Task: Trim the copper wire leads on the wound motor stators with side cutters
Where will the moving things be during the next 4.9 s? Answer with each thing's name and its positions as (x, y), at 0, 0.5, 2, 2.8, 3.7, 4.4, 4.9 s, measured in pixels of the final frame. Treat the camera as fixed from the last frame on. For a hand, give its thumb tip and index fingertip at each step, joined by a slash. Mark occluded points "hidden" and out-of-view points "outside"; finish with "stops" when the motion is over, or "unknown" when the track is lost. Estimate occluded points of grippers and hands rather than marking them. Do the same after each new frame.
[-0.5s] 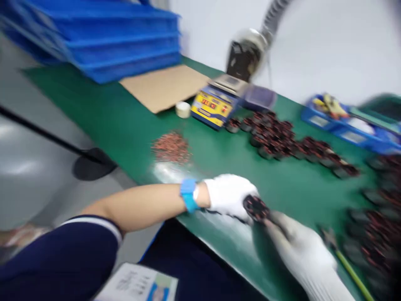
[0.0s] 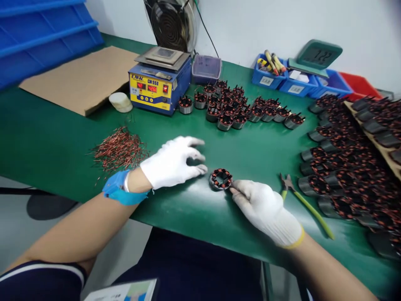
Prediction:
copper-wound motor stator: (221, 179) (220, 180) (220, 183) (221, 183) (222, 185) (221, 191) (222, 189)
left hand: (211, 176)/(207, 160) (218, 174)/(212, 177) (227, 191)/(227, 180) (232, 200)/(228, 177) (225, 189)/(225, 186) (225, 192)/(226, 192) (217, 152)/(219, 151)
right hand: (235, 191)/(231, 193) (232, 191)/(228, 192) (240, 177)/(237, 181) (250, 186)/(248, 190) (234, 191)/(229, 185) (228, 195)/(232, 203) (238, 194)/(239, 206)

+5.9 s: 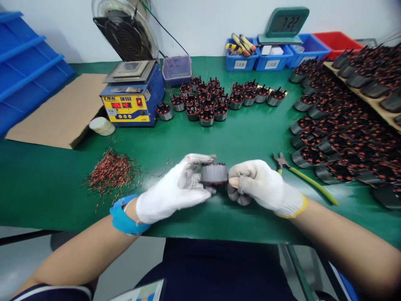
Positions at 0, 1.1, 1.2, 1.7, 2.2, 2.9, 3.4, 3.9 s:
copper-wound motor stator: (214, 174) (200, 180) (196, 179) (200, 182) (203, 177) (205, 178) (203, 175) (187, 184)
green-handled side cutters: (289, 170) (289, 170) (289, 170) (283, 180) (255, 193) (236, 206) (229, 202) (221, 201)
left hand: (212, 195)/(214, 176) (206, 189)/(205, 172) (205, 190)/(203, 171) (205, 179)/(203, 180) (210, 173)/(207, 173) (209, 174)/(207, 174) (207, 176)/(204, 169) (196, 194)/(189, 175)
right hand: (227, 182)/(232, 193) (258, 175)/(254, 175) (285, 177)/(283, 172) (289, 204)/(294, 173) (253, 210)/(241, 182) (236, 220)/(226, 206) (225, 213)/(220, 199) (218, 216)/(212, 195)

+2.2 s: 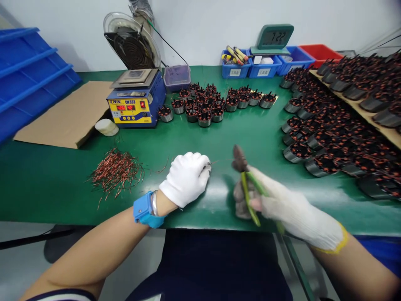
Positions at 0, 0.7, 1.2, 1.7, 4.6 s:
copper-wound motor stator: (202, 171) (203, 172) (202, 170) (186, 178) hidden
green-handled side cutters: (248, 181) (229, 191) (223, 190) (218, 192) (280, 202)
left hand: (207, 168)/(205, 168) (207, 168)/(205, 170) (205, 171)/(203, 164) (195, 187)/(189, 170) (196, 165)/(177, 126)
right hand: (247, 198)/(236, 174) (231, 204)/(222, 196) (222, 200)/(217, 190) (215, 205)/(210, 188) (264, 203)/(263, 179)

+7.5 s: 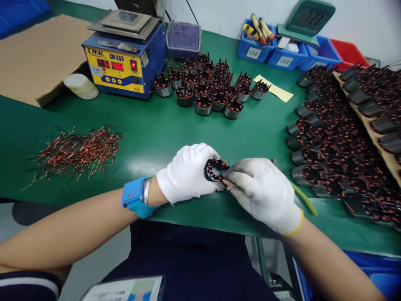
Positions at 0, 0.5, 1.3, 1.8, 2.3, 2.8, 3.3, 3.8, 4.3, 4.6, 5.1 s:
copper-wound motor stator: (216, 171) (224, 171) (228, 169) (226, 167) (212, 168) (212, 172) (209, 175) (207, 174) (206, 172) (206, 173) (213, 176)
left hand: (222, 179)/(216, 161) (224, 183)/(224, 181) (227, 182)/(229, 182) (215, 164)/(210, 142) (220, 181)/(220, 145) (220, 181)/(217, 135) (214, 185)/(214, 131) (212, 185)/(216, 133) (210, 184)/(216, 137) (217, 184)/(220, 156) (217, 181)/(218, 171)
right hand: (228, 181)/(226, 176) (236, 182)/(234, 177) (239, 181)/(236, 177) (240, 179)/(236, 178) (242, 179)/(239, 180) (229, 170)/(219, 152) (227, 173)/(231, 175) (227, 167)/(228, 170) (220, 181)/(216, 159) (222, 180)/(217, 176) (233, 171)/(239, 180)

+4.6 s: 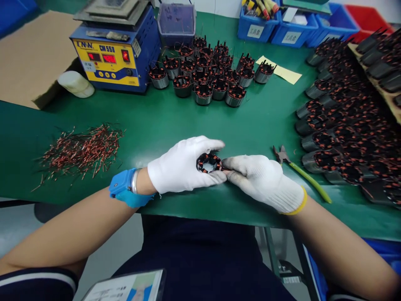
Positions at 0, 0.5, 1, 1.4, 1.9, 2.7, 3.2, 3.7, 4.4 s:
copper-wound motor stator: (209, 164) (213, 167) (217, 168) (217, 169) (219, 174) (217, 169) (222, 161) (223, 166) (222, 169)
left hand: (222, 176)/(223, 147) (221, 172)/(222, 162) (219, 170)/(221, 166) (218, 171)/(223, 166) (220, 175)/(225, 173) (221, 178)/(228, 144) (225, 163)/(226, 150) unknown
right hand: (227, 171)/(221, 168) (238, 162)/(245, 170) (233, 169)/(225, 170) (232, 169)/(232, 173) (233, 174)/(232, 178) (227, 173)/(231, 185) (237, 165)/(238, 176) (240, 164)/(242, 177) (237, 166)/(239, 176)

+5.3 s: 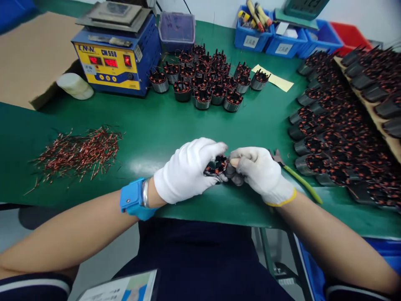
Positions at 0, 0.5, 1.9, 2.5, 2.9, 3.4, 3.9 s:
copper-wound motor stator: (216, 166) (213, 163) (199, 158) (199, 159) (197, 148) (286, 111) (289, 108)
green-handled side cutters: (286, 169) (286, 169) (236, 193) (231, 187) (331, 202) (335, 202) (335, 198)
left hand: (222, 173)/(226, 149) (223, 173)/(223, 152) (211, 159)/(209, 166) (211, 167)/(207, 161) (218, 165)/(211, 153) (298, 115)/(290, 96) (283, 97)/(274, 89)
right hand: (232, 162)/(232, 169) (230, 163)/(224, 163) (239, 215)/(228, 200) (225, 199)/(231, 195) (320, 207)/(315, 179) (331, 212)/(329, 177) (328, 213)/(317, 176)

